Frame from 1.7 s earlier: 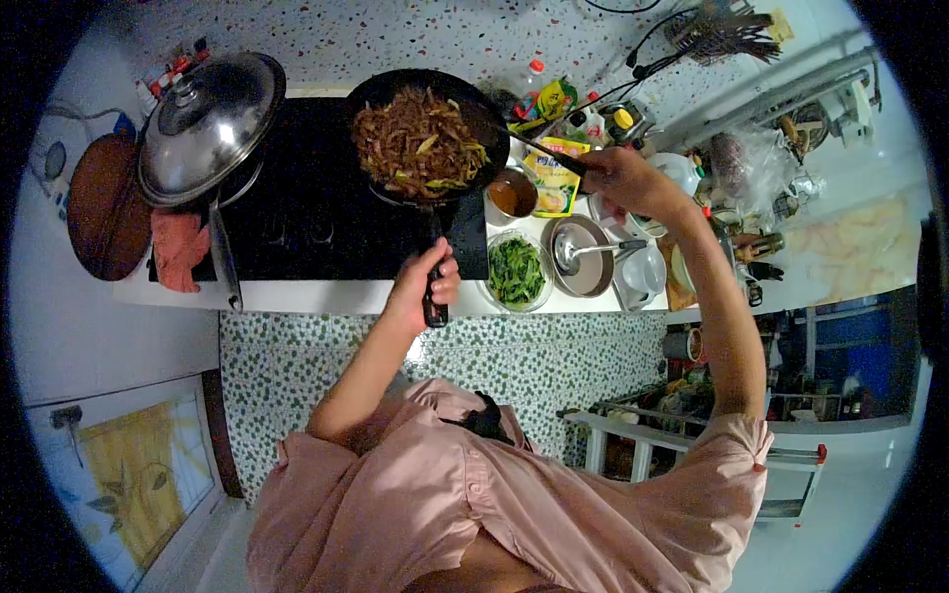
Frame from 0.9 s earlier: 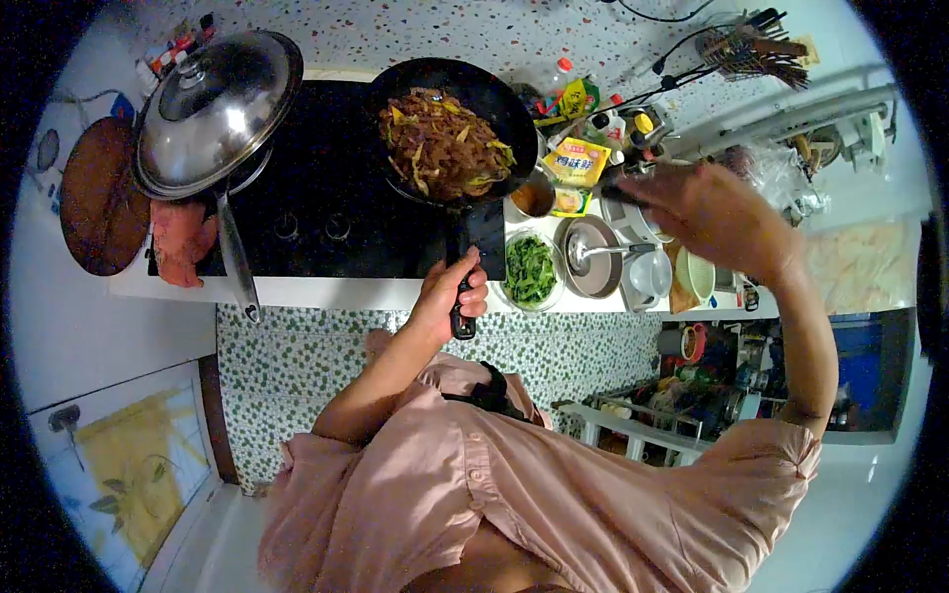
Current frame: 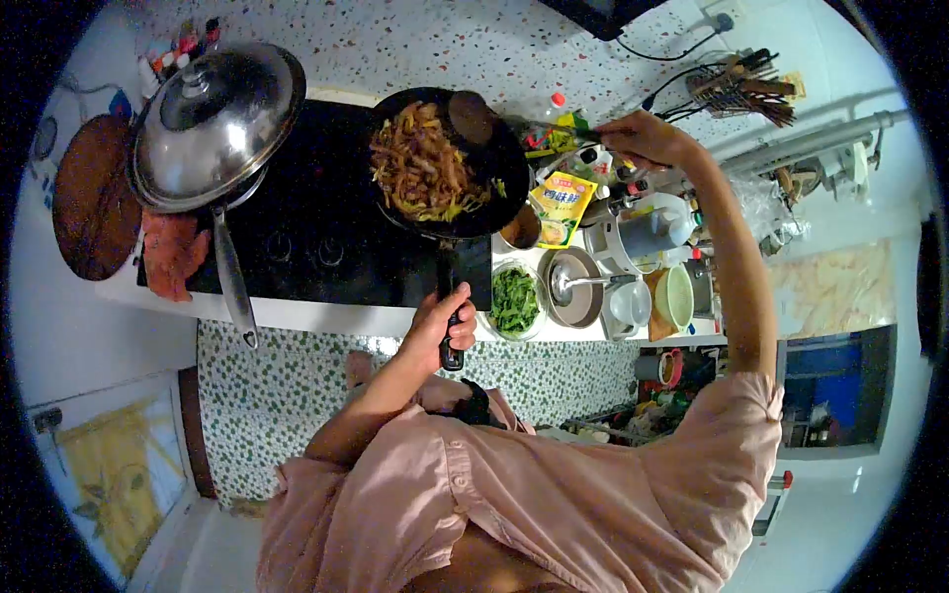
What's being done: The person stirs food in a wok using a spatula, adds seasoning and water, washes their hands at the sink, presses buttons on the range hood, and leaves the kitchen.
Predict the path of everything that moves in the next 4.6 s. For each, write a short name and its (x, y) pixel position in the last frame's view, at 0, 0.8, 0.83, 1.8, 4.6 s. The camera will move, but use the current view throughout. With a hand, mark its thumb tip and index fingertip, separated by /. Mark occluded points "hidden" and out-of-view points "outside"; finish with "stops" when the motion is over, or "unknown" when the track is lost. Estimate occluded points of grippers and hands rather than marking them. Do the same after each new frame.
metal spatula with black handle: (544, 127) (643, 263) (636, 267) (531, 272) (531, 272)
left hand: (464, 290)/(461, 305) (460, 287)/(468, 300) (460, 286)/(469, 300) (480, 302)/(490, 317) (513, 322)/(518, 314)
right hand: (602, 143)/(591, 140) (651, 268)/(638, 252) (641, 273)/(631, 259) (576, 360)/(581, 338) (537, 471)/(534, 475)

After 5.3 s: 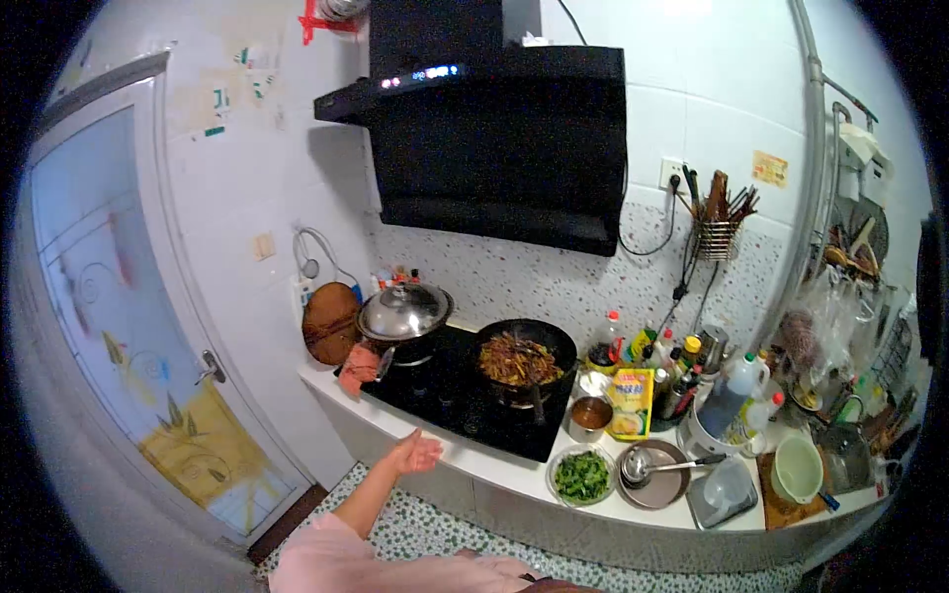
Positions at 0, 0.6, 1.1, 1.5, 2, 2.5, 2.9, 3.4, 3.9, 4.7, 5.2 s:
metal spatula with black handle: (529, 380) (529, 380) (529, 380) (529, 380) (538, 331) (549, 328) (517, 327) (534, 340) (618, 374) (626, 406) (573, 369)
left hand: (418, 427)/(438, 444) (418, 479)/(429, 482) (437, 465)/(445, 467) (459, 399)/(474, 410) (491, 392)/(494, 399) (491, 390)/(489, 397) (491, 391)/(488, 398) (494, 393)/(483, 401) (494, 393)/(481, 397) (480, 410)/(480, 417) (488, 400)/(488, 398)
right hand: (562, 550)/(562, 560) (572, 578)/(568, 589) outside (570, 439)/(572, 441) (573, 327)/(565, 318) (578, 323)/(581, 322) (537, 329)/(526, 320) (567, 357)/(566, 344) (626, 432)/(629, 430) (629, 462)/(633, 462) (593, 413)/(599, 404)

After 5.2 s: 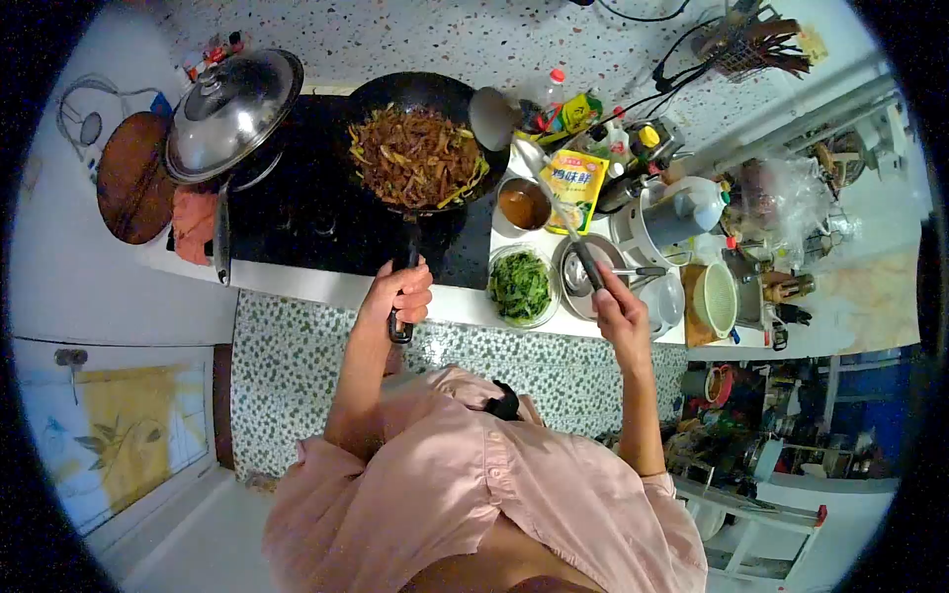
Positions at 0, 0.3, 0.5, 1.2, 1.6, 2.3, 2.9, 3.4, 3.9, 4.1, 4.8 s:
metal spatula with black handle: (549, 193) (471, 178) (481, 187) (454, 189) (468, 198) stops
yellow seasoning pouch: (572, 190) (572, 190) (572, 190) (572, 190) (572, 190) (613, 183) (585, 146) (577, 133) (555, 131) (555, 122) (496, 82)
left hand: (420, 267)/(419, 264) (423, 254)/(419, 258) (422, 249)/(414, 260) (422, 243)/(411, 264) (387, 259)/(418, 261) (358, 354)/(367, 349) (336, 364)/(342, 360) (322, 365)/(326, 358) stops
right hand: (601, 294)/(601, 268) (531, 255)/(511, 214) (542, 259)/(524, 213) (497, 276)/(496, 232) (588, 213)/(603, 208) (628, 206)/(629, 202) (624, 157)/(633, 160) (615, 141)/(624, 139) (592, 131)/(603, 128) (589, 125)/(598, 121) (522, 76)/(536, 73)

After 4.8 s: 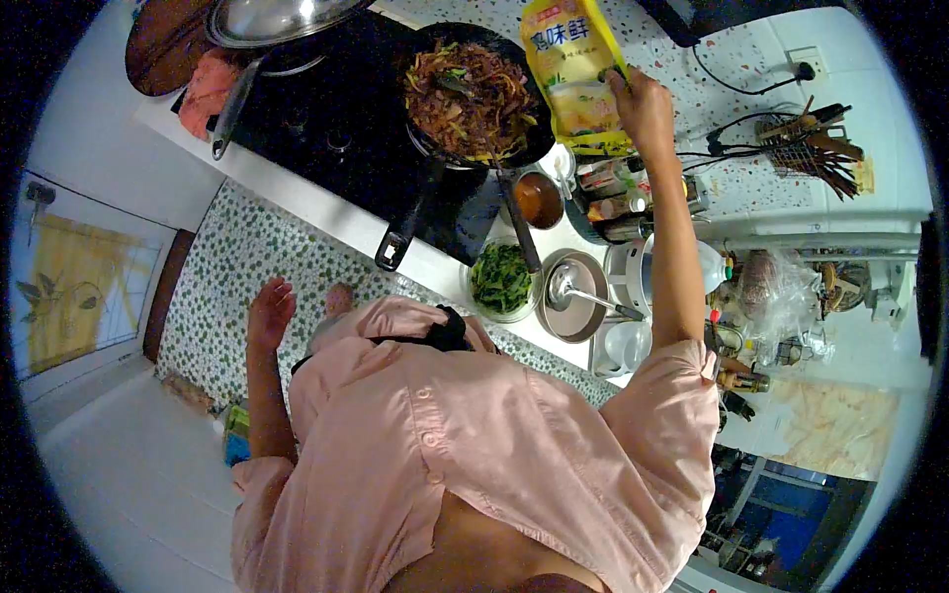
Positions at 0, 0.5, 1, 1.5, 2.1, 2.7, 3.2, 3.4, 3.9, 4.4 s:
yellow seasoning pouch: (578, 71) (630, 131) (541, 99) (575, 125) (582, 118) (582, 143) (680, 230) (651, 234) (598, 217) (581, 214)
left hand: (273, 288)/(280, 282) (277, 286)/(282, 277) (271, 287)/(278, 282) (275, 286)/(280, 280) (278, 286)/(285, 281) (287, 286)/(293, 281) (293, 281)/(298, 272) (298, 277)/(307, 273) (278, 266)/(288, 264) (509, 350)/(485, 319)
right hand: (608, 77)/(620, 81) (667, 153)/(672, 158) (585, 108)/(600, 115) (618, 140)/(628, 146) (620, 130)/(629, 138) (618, 159)/(625, 162) (677, 256)/(673, 252) (647, 257)/(646, 251) (593, 234)/(597, 234) (608, 227)/(611, 215)

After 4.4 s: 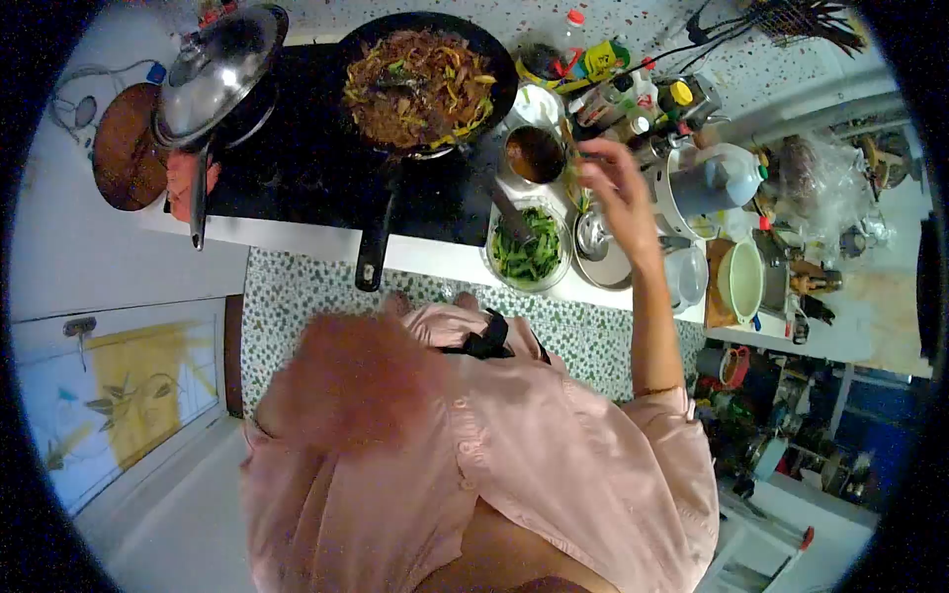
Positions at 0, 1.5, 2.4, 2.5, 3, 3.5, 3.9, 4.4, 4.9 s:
metal spatula with black handle: (461, 151) (479, 91) (475, 104) (483, 81) (446, 39) (484, 117) (528, 59) (453, 58) (467, 128)
left hand: (420, 376)/(412, 338) (376, 194)/(399, 201) (379, 193)/(397, 199) (379, 192)/(396, 196) (386, 197)/(400, 202) (384, 196)/(400, 197) (383, 196)/(401, 197) (384, 197)/(403, 197) (379, 206)/(362, 226)
right hand: (586, 167)/(588, 152) (546, 140)/(545, 123) (558, 137)/(523, 102) (573, 121)/(553, 83) (502, 40)/(474, 20) (615, 136)/(537, 95) (595, 68)/(593, 51) (535, 68)/(487, 41) (573, 199)/(548, 154)

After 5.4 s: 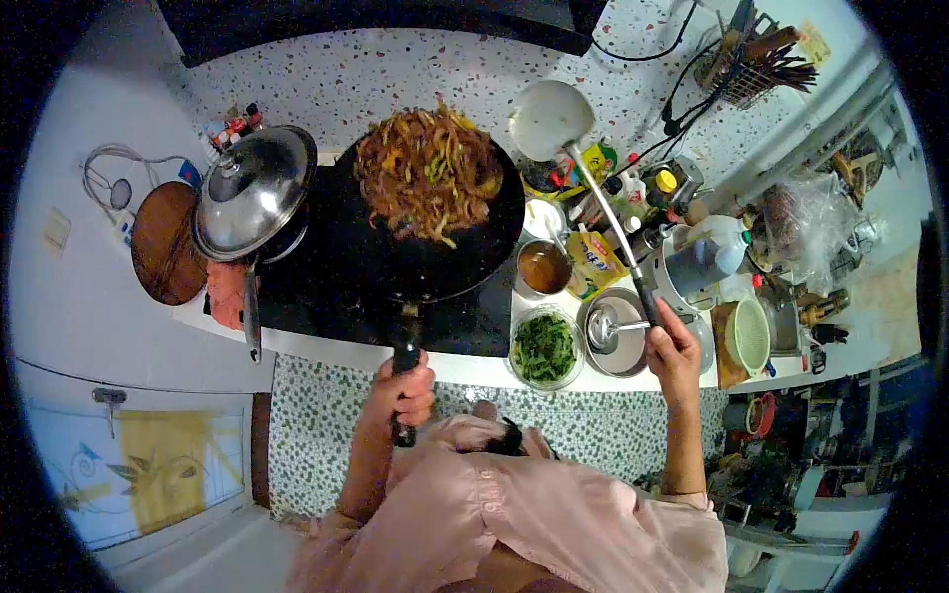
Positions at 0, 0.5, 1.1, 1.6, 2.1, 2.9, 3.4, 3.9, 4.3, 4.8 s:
black wok with stir-fry: (426, 215) (431, 197) (444, 220) (448, 220) (441, 217) (449, 213) stops
metal spatula with black handle: (601, 203) (588, 219) (545, 233) (501, 282) (462, 283) stops
yellow seasoning pouch: (593, 262) (593, 262) (593, 262) (593, 262) (593, 262) (719, 314) (674, 425) (678, 407) (687, 403) (692, 407)
small white pouch cap: hidden hidden hidden hidden hidden hidden (548, 251) (604, 294) (677, 354) (686, 369)
left hand: (417, 357)/(407, 370) (439, 311)/(425, 328) (433, 350)/(434, 346) (441, 329)/(427, 346) (407, 315)/(443, 321) (579, 324)/(581, 311) (554, 270)/(555, 253) (627, 319)/(627, 317) (679, 347)/(677, 345) (687, 369)/(689, 344)
right hand: (651, 326)/(654, 297) (632, 338)/(632, 312) (615, 322)/(614, 290) (583, 348)/(552, 308) (559, 324)/(571, 307) (727, 340)/(727, 334) (691, 452)/(690, 447) (690, 427)/(690, 421) (704, 412)/(701, 403) (712, 402)/(705, 392)

